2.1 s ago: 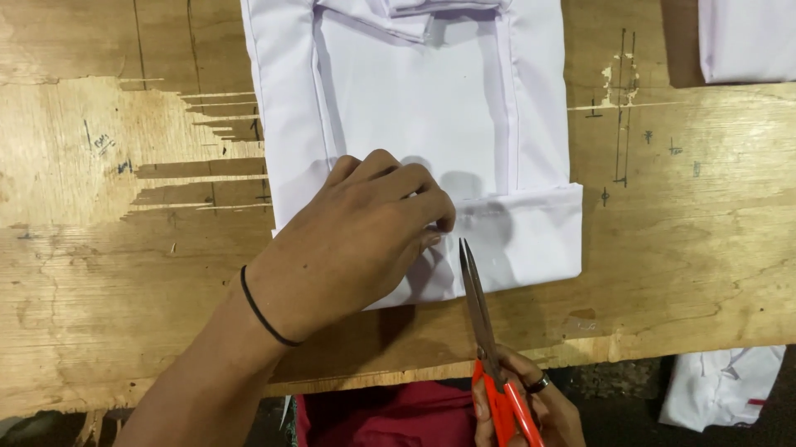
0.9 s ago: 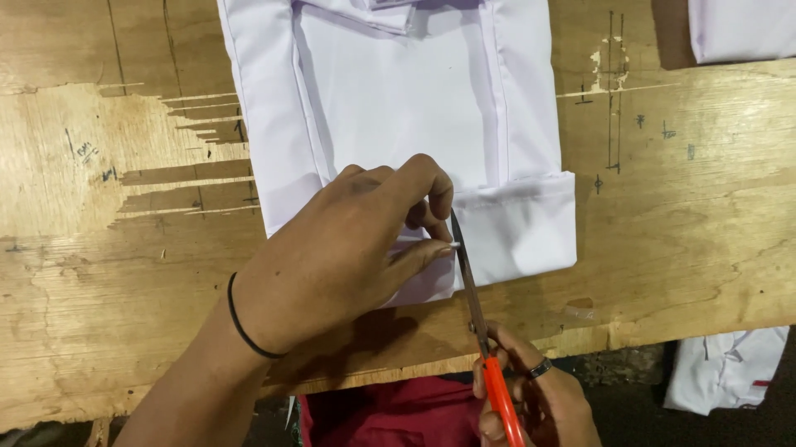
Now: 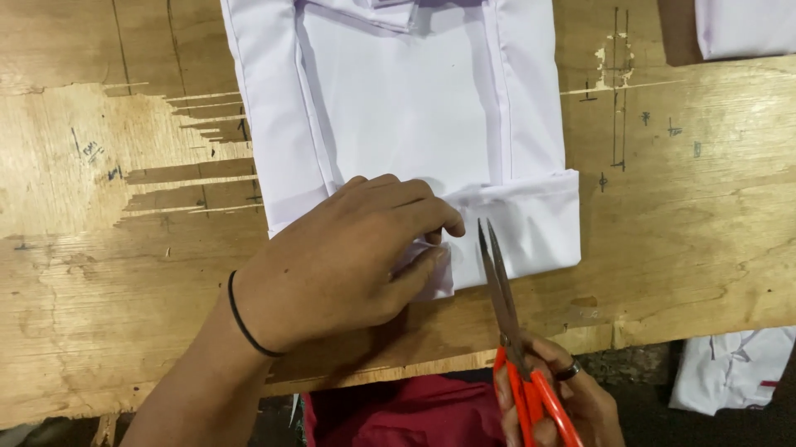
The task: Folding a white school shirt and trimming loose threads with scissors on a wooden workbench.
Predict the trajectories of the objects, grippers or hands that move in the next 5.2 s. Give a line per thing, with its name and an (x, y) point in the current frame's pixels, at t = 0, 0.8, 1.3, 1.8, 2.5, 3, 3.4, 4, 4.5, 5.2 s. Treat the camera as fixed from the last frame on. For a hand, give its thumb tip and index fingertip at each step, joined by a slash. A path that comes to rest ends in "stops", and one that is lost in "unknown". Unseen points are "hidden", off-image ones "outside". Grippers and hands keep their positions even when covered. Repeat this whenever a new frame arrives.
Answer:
red-handled scissors: (512, 345) (506, 354) (499, 347) (496, 344) (531, 342) (670, 300) (651, 316) (687, 264) (701, 255) (706, 261)
white school shirt: (408, 143) (411, 140) (408, 142) (410, 142) (408, 142) (413, 144) (414, 146) (410, 138) (410, 127) (409, 108)
left hand: (439, 257)/(455, 239) (434, 219)/(458, 224) (441, 219)/(456, 198) (436, 232)/(443, 201) (422, 267)/(438, 233) (388, 297)/(381, 304) (377, 294)/(405, 256) (410, 231)/(401, 209) (429, 250)/(400, 215) (306, 296)/(278, 255)
right hand: (565, 371)/(513, 337) (501, 441)/(526, 342) (493, 428)/(516, 339) (485, 421)/(514, 334) (533, 424)/(549, 336) (638, 355)/(680, 293) (655, 303)/(636, 339) (663, 296)/(712, 256) (693, 282)/(743, 253) (568, 216)/(589, 181)

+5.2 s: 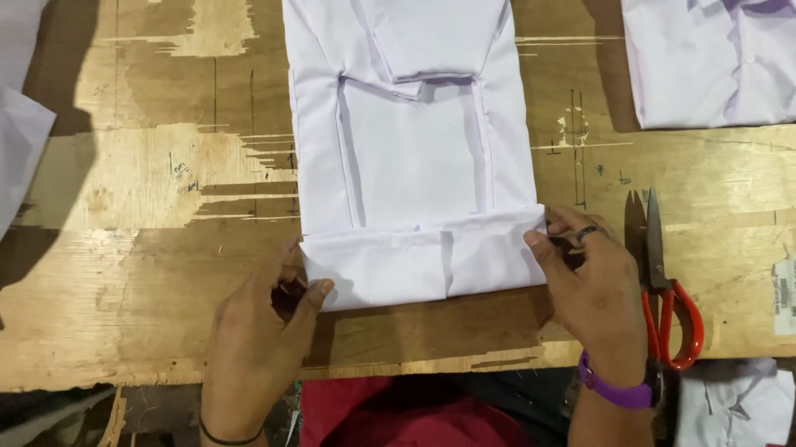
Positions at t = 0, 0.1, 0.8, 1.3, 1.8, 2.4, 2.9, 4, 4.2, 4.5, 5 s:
white school shirt: (414, 151) (416, 153) (417, 201) (419, 208) (418, 209) (417, 210) (417, 210) (417, 190) (414, 190) (413, 193) (413, 182)
left hand: (323, 286)/(304, 255) (327, 286)/(315, 293) (345, 382)/(370, 367) (366, 387)/(370, 374) (429, 354)/(438, 366) outside (537, 417)/(549, 421) (322, 399)/(344, 383) (328, 386)/(344, 380) (330, 377)/(339, 369) (321, 340)/(328, 321)
right hand: (535, 237)/(555, 213) (533, 240)/(547, 228) (536, 372)/(531, 358) (535, 366)/(531, 356) (526, 378)/(530, 357) (531, 378)/(531, 357) (571, 427)/(566, 421) (513, 369)/(523, 355) (522, 363)/(516, 358) (530, 367)/(521, 362) (539, 314)/(522, 299)

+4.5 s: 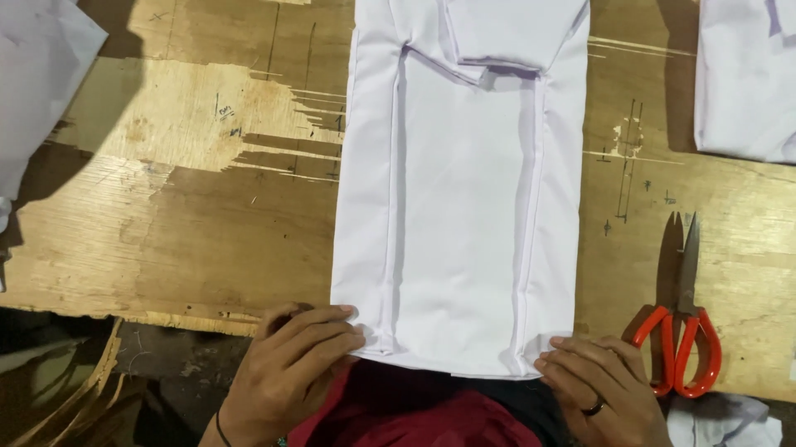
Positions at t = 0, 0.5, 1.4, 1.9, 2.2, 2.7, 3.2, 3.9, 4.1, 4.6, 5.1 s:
white school shirt: (461, 176) (462, 166) (464, 149) (463, 158) (462, 159) (462, 149) stops
left hand: (350, 347)/(361, 341) (346, 309)/(356, 292) (362, 246)/(353, 228) (343, 275)/(333, 267) (355, 269)/(338, 271) (402, 320)/(387, 292) (424, 349)/(390, 275) (480, 370)/(488, 321) (495, 357)/(482, 297) (492, 366)/(485, 303) (393, 299)/(394, 257)
right hand: (548, 371)/(540, 365) (568, 319)/(552, 302) (564, 261)/(574, 252) (579, 305)/(593, 293) (571, 300)/(592, 293) (461, 371)/(454, 337) (436, 360)/(445, 296) (575, 343)/(571, 328) (550, 339)/(559, 307) (589, 338)/(608, 307) (454, 330)/(451, 300)

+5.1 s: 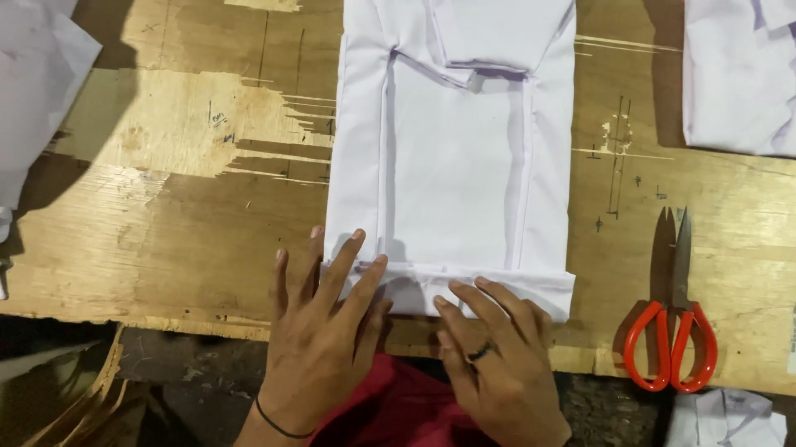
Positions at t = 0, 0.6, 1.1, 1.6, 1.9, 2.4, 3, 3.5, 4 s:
white school shirt: (453, 155) (452, 150) (452, 159) (456, 145) (452, 158) (453, 155) (465, 94) (473, 62) (470, 52)
left hand: (385, 301)/(385, 259) (369, 303)/(356, 248) (359, 355)/(354, 275) (320, 304)/(343, 290) (317, 345)/(338, 329) (308, 356)/(338, 332) (327, 119)/(342, 131) outside outside
right hand: (446, 330)/(442, 301) (473, 303)/(480, 272) (538, 345)/(546, 295) (559, 317)/(553, 302) (554, 355)/(547, 340) (568, 363)/(558, 343) (656, 154)/(662, 133) outside outside

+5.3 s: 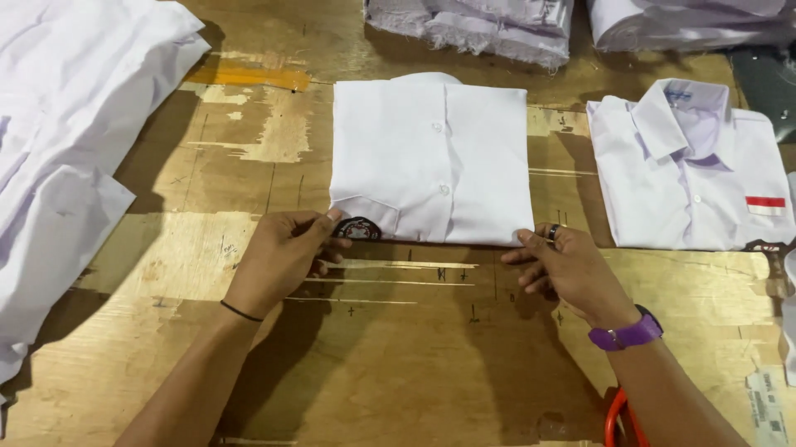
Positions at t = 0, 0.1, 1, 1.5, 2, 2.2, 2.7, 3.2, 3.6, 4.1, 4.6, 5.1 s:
white school shirt: (430, 161) (429, 163) (428, 169) (426, 173) (431, 173) (431, 174) (431, 176) (430, 175) (426, 178) (431, 175) (430, 179) (421, 182)
left hand: (337, 214)/(345, 235) (335, 228)/(341, 244) (336, 229)/(332, 226) (335, 238)/(328, 241) (337, 263)/(340, 221) (339, 264)/(344, 244) (351, 266)/(354, 256) (369, 258)/(362, 251) (361, 264)/(355, 268) (360, 245)/(354, 254) (357, 277)/(352, 270) (360, 288)/(352, 300)
right hand: (519, 230)/(518, 245) (520, 229)/(519, 244) (522, 236)/(521, 245) (524, 236)/(522, 247) (533, 238)/(527, 248) (536, 238)/(529, 247) (538, 238)/(532, 247) (534, 239)/(539, 242) (464, 239)/(468, 230) (526, 199)/(534, 200) (528, 190)/(526, 196) (385, 289)/(378, 251)

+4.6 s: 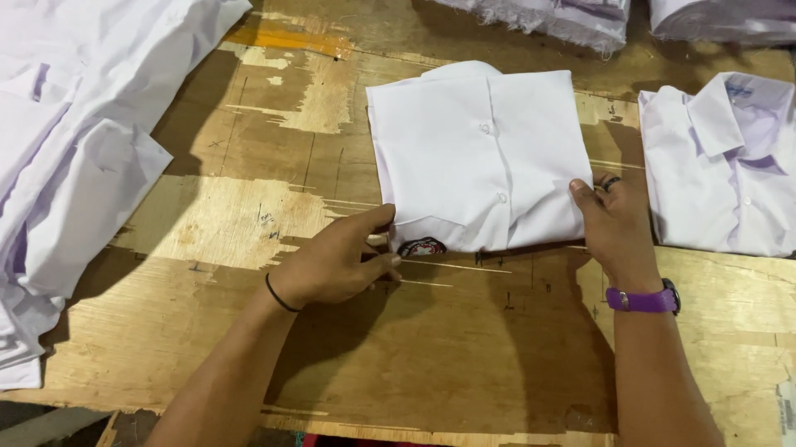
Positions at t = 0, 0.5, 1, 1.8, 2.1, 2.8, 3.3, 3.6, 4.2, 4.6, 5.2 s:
white school shirt: (480, 160) (477, 162) (471, 166) (485, 162) (492, 162) (445, 244) (437, 238) stops
left hand: (399, 255)/(394, 248) (401, 267)/(392, 278) (393, 314)/(398, 282) (398, 117)/(379, 125) (397, 130)/(377, 114) (363, 290)/(344, 261) (393, 208)/(382, 156) (389, 194)/(369, 139) (364, 176)/(363, 124) (375, 191)/(379, 147) (348, 169)/(350, 158)
right hand: (576, 180)/(571, 186) (429, 270)/(422, 230) (411, 284)/(398, 232) (430, 282)/(424, 252) (468, 279)/(435, 259) (566, 297)/(557, 268) (472, 239)/(480, 191) (467, 179)/(474, 137) (435, 196)/(444, 148) (360, 276)/(365, 217) (361, 327)/(362, 287)

